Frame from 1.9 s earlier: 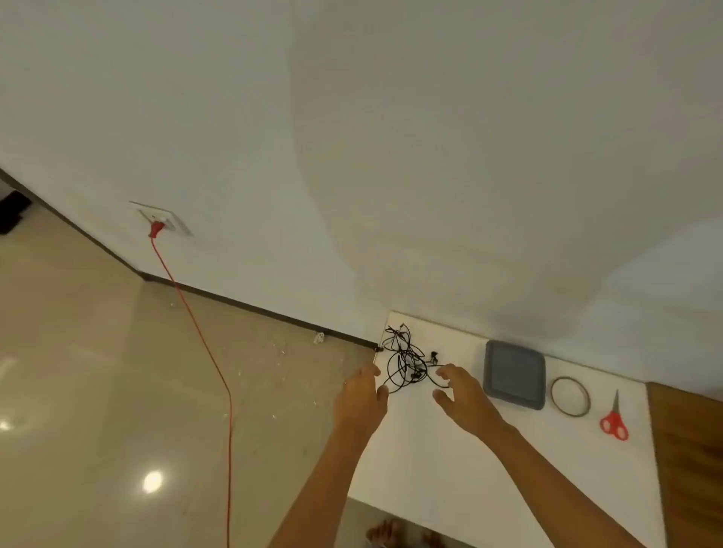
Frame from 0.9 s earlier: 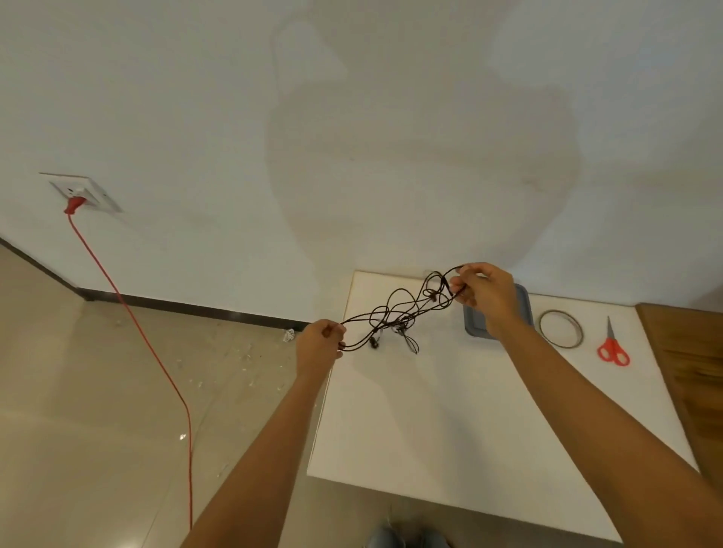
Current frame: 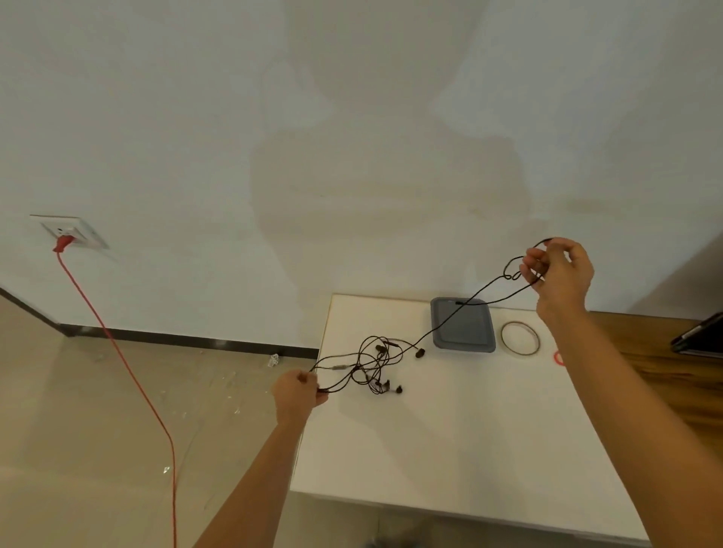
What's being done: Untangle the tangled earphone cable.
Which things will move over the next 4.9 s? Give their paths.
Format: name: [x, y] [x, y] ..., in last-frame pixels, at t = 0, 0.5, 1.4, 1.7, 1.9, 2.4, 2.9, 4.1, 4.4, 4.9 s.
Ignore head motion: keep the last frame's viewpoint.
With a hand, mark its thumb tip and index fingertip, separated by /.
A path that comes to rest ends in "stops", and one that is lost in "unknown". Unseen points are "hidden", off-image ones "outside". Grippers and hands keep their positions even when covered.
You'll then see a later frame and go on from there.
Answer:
black wired earphones: [435, 330] [436, 310] [441, 309] [464, 296] [477, 275] [486, 271] [441, 318] [466, 307] [492, 298] [515, 283]
thin black wired earphones: [371, 364] [410, 381] [427, 344] [427, 372] [404, 368] [418, 356] [418, 307] [406, 306] [402, 332] [418, 353]
left hand: [315, 376]/[319, 384] [425, 326]/[396, 292] [438, 282]/[431, 266] [412, 349]/[414, 349] [390, 372]/[389, 376] [392, 353]/[391, 363] [411, 276]/[421, 289] [355, 274]/[366, 281] [345, 299]/[353, 308] [370, 333]/[365, 352]
right hand: [547, 245]/[543, 242] [498, 207]/[490, 212] [442, 274]/[433, 285] [481, 248]/[466, 253] [526, 218]/[511, 219] [518, 184]/[499, 202] [433, 327]/[435, 333] [484, 300]/[481, 316] [531, 278]/[515, 288] [553, 225]/[539, 226]

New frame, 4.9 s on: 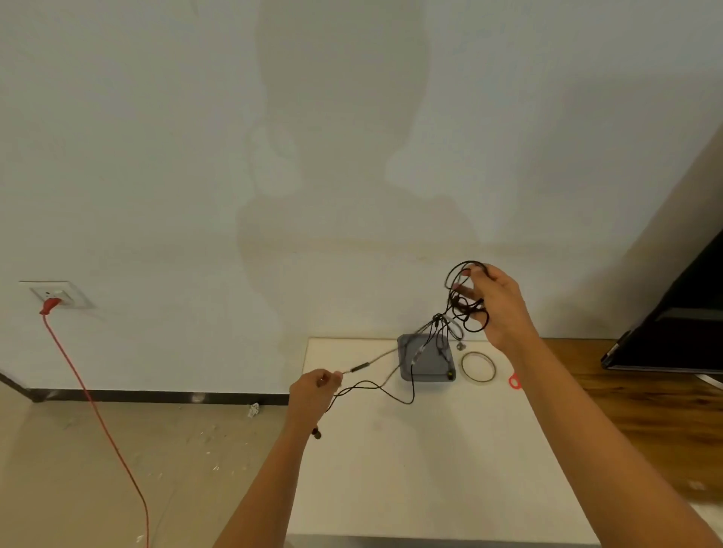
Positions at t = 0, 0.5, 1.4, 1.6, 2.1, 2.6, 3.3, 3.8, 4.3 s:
black wired earphones: [452, 316] [433, 315] [458, 296] [419, 321] [404, 352] [429, 346] [474, 294] [502, 301] [477, 321]
thin black wired earphones: [378, 382] [400, 399] [362, 406] [371, 408] [363, 413] [358, 416] [358, 396] [352, 437] [360, 417]
left hand: [339, 369]/[336, 387] [426, 346]/[428, 344] [366, 364]/[376, 365] [370, 352]/[381, 356] [361, 354]/[372, 362] [338, 362]/[346, 371] [337, 372]/[344, 380] [334, 387]/[339, 402] [393, 336]/[384, 334]
right hand: [472, 270]/[461, 271] [436, 255]/[425, 266] [510, 188]/[492, 193] [424, 300]/[415, 277] [405, 336]/[398, 342] [414, 322]/[420, 331] [492, 262]/[491, 267] [513, 253]/[509, 260] [457, 285]/[452, 298]

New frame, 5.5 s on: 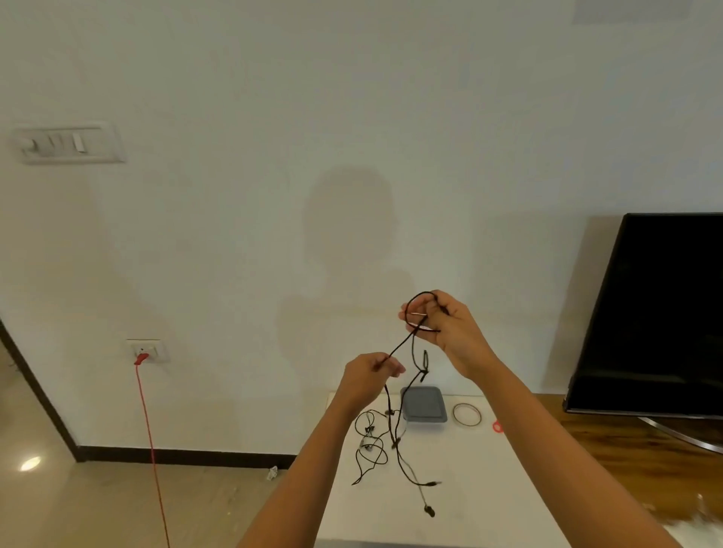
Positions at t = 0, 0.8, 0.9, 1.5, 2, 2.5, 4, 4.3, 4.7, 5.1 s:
black wired earphones: [413, 362] [392, 365] [392, 367] [422, 387] [442, 395] [416, 417] [441, 400] [402, 428] [430, 399] [429, 381]
left hand: [390, 357]/[402, 367] [388, 349]/[399, 368] [388, 353]/[401, 373] [388, 330]/[409, 337] [359, 328]/[366, 327] [370, 330]/[385, 328] [367, 367]/[376, 383] [389, 357]/[395, 376] [328, 318]/[333, 324] [283, 311]/[289, 313]
right hand: [429, 307]/[412, 309] [438, 342]/[433, 340] [440, 344]/[430, 344] [427, 348]/[429, 342] [459, 402]/[445, 404] [391, 366]/[391, 362] [470, 381]/[468, 388] [395, 361]/[387, 369] [411, 371]/[406, 381] [428, 374]/[421, 380]

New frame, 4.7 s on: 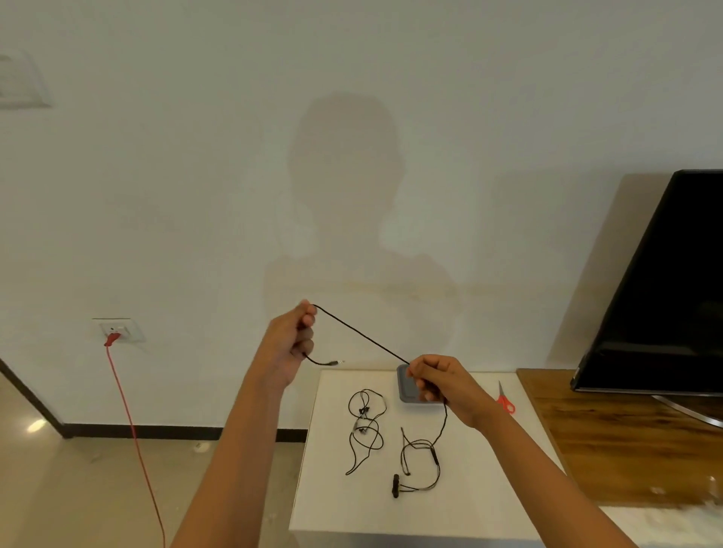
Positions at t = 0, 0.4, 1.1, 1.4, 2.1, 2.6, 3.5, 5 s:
black wired earphones: [435, 401] [434, 378] [431, 376] [408, 364] [425, 351] [373, 326] [388, 326] [304, 346]
left hand: [311, 303]/[316, 312] [256, 295]/[262, 299] [230, 306]/[237, 304] [284, 304]/[290, 304] [341, 301]/[349, 312] [223, 298]/[231, 297] [332, 302]/[345, 308] [200, 300]/[206, 294]
right hand: [411, 364]/[405, 377] [431, 366]/[423, 373] [438, 386]/[450, 379] [419, 380]/[431, 371] [409, 326]/[408, 323] [438, 337]/[434, 350] [408, 329]/[402, 340] [434, 392]/[428, 392]

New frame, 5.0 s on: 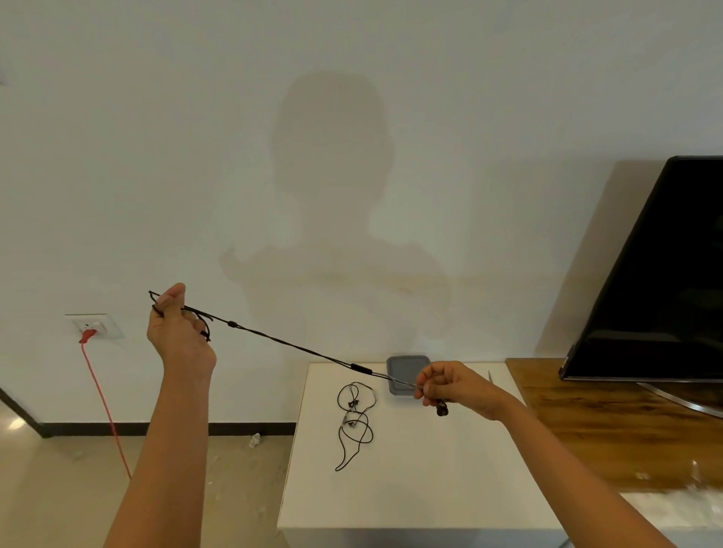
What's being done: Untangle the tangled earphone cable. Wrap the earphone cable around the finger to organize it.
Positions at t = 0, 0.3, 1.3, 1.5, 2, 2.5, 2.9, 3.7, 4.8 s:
black wired earphones: [288, 343] [290, 350] [334, 411] [337, 425] [339, 426] [338, 433] [331, 423] [346, 377] [379, 273]
left hand: [174, 296]/[181, 289] [188, 306]/[200, 304] [251, 372]/[262, 383] [259, 386]/[270, 396] [255, 397]/[267, 406] [253, 404]/[266, 416] [260, 403]/[272, 411] [312, 334]/[319, 344] [341, 185]/[351, 197]
right hand: [423, 388]/[418, 387] [430, 388]/[428, 388] [456, 462]/[456, 473] [450, 466]/[463, 478] [472, 471]/[465, 478] [465, 469]/[462, 478] [443, 492]/[439, 461] [434, 464]/[433, 466] [397, 304]/[397, 307]

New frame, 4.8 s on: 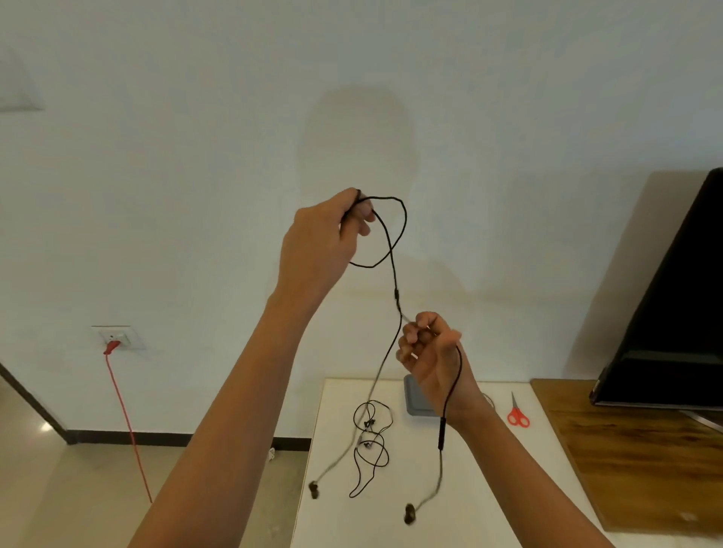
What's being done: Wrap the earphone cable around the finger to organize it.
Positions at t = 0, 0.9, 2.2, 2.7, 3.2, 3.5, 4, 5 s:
black wired earphones: [396, 294] [433, 257] [372, 245] [355, 218] [388, 274] [411, 317] [411, 337] [442, 336]
left hand: [356, 203]/[367, 216] [389, 141]/[399, 166] [306, 103]/[327, 129] [273, 69]/[297, 95] [350, 186]/[361, 207] [393, 241]/[402, 261] [366, 290]/[372, 294] [307, 271]/[317, 288]
right hand: [415, 327]/[415, 329] [451, 316]/[442, 315] [404, 376]/[404, 397] [415, 413]/[412, 414] [433, 452]/[434, 439] [420, 307]/[420, 292] [448, 324]/[441, 326] [466, 335]/[458, 337]

